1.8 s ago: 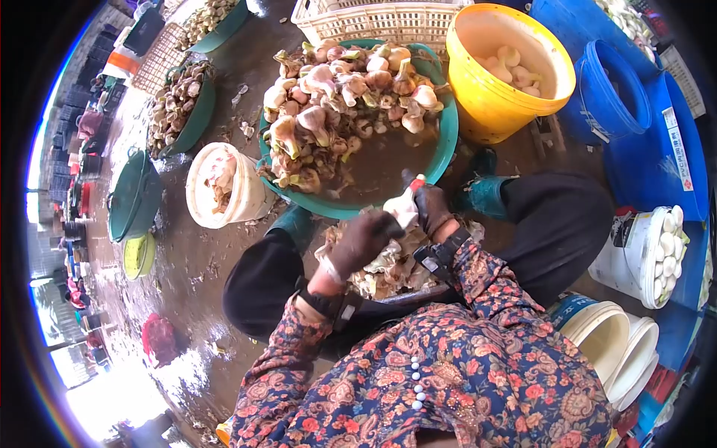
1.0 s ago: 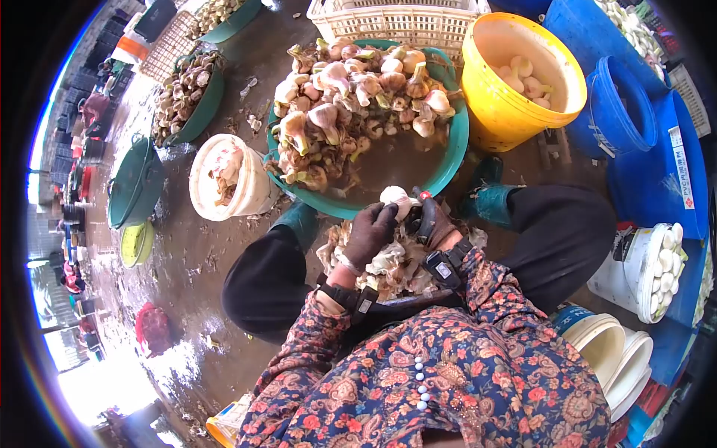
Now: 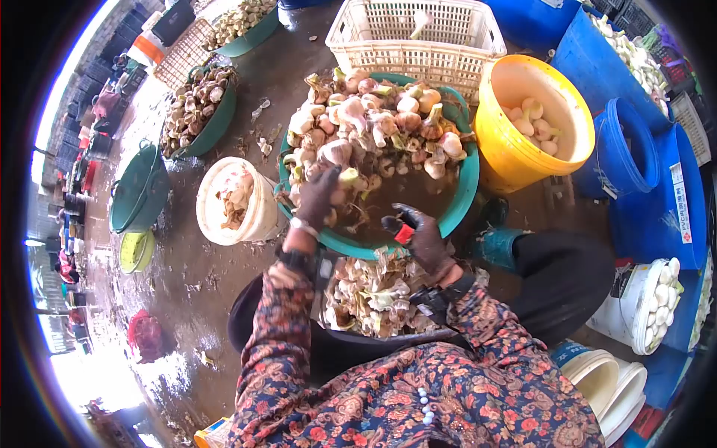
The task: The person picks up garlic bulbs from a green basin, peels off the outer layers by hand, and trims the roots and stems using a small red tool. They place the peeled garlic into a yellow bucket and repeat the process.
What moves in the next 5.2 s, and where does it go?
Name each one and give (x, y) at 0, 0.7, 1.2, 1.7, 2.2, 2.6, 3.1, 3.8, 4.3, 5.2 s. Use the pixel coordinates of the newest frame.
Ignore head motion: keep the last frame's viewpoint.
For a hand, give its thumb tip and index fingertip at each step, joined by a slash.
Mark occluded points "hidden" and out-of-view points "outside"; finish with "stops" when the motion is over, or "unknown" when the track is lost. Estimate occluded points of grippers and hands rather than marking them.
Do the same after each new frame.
small red-handled knife: (402, 233) (427, 257) (428, 244) (422, 261) (423, 253) (449, 237) (430, 239) (421, 240) (430, 245) (417, 243)
garlic bulb with thick green stem: (341, 183) (397, 249) (408, 257) (401, 262) (398, 255) (427, 240) (407, 249) hidden hidden hidden
pinkish garlic bulb: (335, 153) (335, 153) (335, 153) (335, 153) (335, 153) (335, 153) (335, 153) (396, 229) (393, 237) (404, 257)
left hand: (342, 187)/(336, 166) (397, 265)/(396, 252) (408, 272)/(399, 243) (389, 253)/(395, 255) (373, 258)/(374, 242) (384, 285)/(385, 274) (363, 207)/(345, 179) (404, 241)/(397, 221) (401, 249)/(398, 238) (409, 269)/(408, 261)
right hand: (391, 213)/(390, 211) (412, 246)/(408, 256) (417, 228)/(412, 245) (403, 254)/(400, 244) (406, 247)/(408, 238) (439, 227)/(429, 233) (420, 234)/(422, 239) (410, 226)/(412, 229) (417, 230)/(411, 246) (401, 254)/(414, 245)

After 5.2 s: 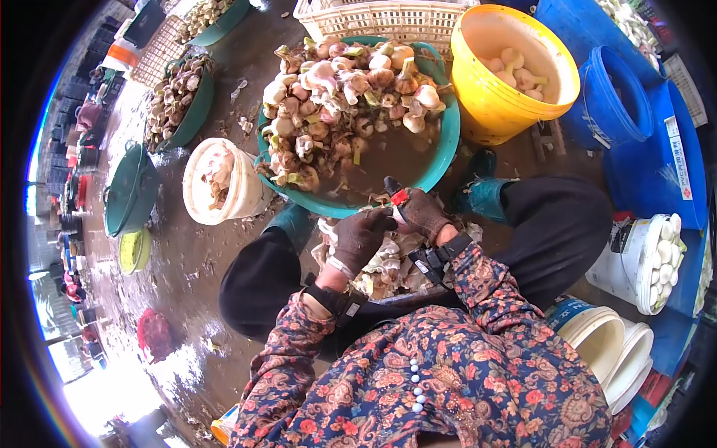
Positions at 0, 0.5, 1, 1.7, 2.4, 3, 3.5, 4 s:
small red-handled knife: (399, 197) (393, 221) (374, 246) (431, 177) (427, 179) (405, 186) (401, 194) (408, 210)
pinkish garlic bulb: (388, 214) (377, 211) (358, 211) (404, 187) (405, 193) (390, 201) hidden hidden
small garlic bulb: hidden hidden hidden hidden hidden (319, 155) (379, 194) (378, 206)
left hand: (390, 223)/(389, 215) (364, 207)/(370, 203) (345, 199)/(353, 197) (372, 260)/(370, 245) (367, 266)/(361, 247) (329, 147)/(323, 146) (390, 216)/(376, 184) (386, 225)/(378, 197)
right hand: (382, 209)/(397, 201) (378, 210)/(388, 198) (362, 240)/(356, 213) (424, 167)/(403, 173) (417, 181)/(413, 170) (394, 181)/(397, 177) (386, 185)/(388, 185) (392, 200)/(387, 208)

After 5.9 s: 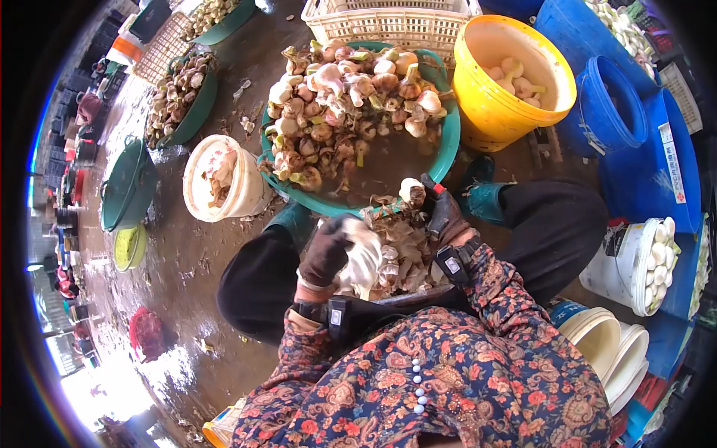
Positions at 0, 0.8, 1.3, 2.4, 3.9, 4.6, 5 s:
small red-handled knife: (437, 189) (338, 134) (406, 202) (410, 216) (405, 230) (406, 226) (408, 214)
large brown-skinned garlic bulb: hidden hidden (378, 198) (382, 218) (383, 212) (376, 220) (372, 211)
left hand: (357, 233)/(361, 222) (289, 166)/(279, 166) (392, 222)/(372, 186) (391, 240)/(378, 210) (360, 203)/(367, 206) (358, 211)/(362, 210) (360, 215)/(357, 207)
right hand: (424, 176)/(409, 181) (326, 116)/(317, 129) (389, 188)/(390, 199) (395, 207)/(391, 209) (385, 237)/(376, 189) (385, 228)/(370, 202) (385, 212)/(372, 192)

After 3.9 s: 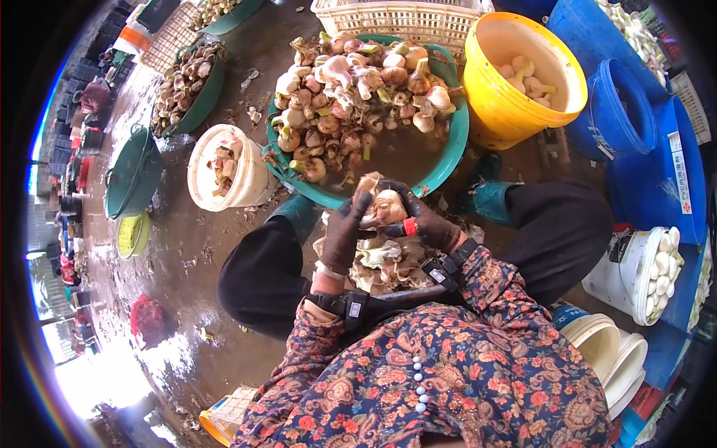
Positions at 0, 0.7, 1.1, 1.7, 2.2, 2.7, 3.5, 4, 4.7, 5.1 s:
small red-handled knife: (409, 226) (410, 222) (412, 210) (406, 221) (413, 221) (417, 217) (421, 215) (419, 206) (459, 180) (411, 206)
large brown-skinned garlic bulb: (387, 207) (380, 215) (376, 206) (381, 212) (380, 214) (378, 209) (380, 214) (378, 212) (420, 171) (383, 205)
left hand: (364, 197)/(371, 200) (362, 205)/(366, 204) (363, 209)/(361, 201) (381, 227)/(373, 215) (366, 209)/(370, 213) (370, 223)/(368, 205) (374, 230)/(360, 201) (368, 227)/(353, 197) (373, 217)/(367, 213) (383, 193)/(378, 192)
right hand: (388, 233)/(380, 183) (388, 224)/(375, 196) (389, 207)/(377, 187) (383, 220)/(373, 201) (389, 224)/(376, 197) (395, 212)/(375, 196) (397, 209)/(376, 195) (399, 197)/(374, 197) (447, 167)/(421, 164) (400, 195)/(385, 199)

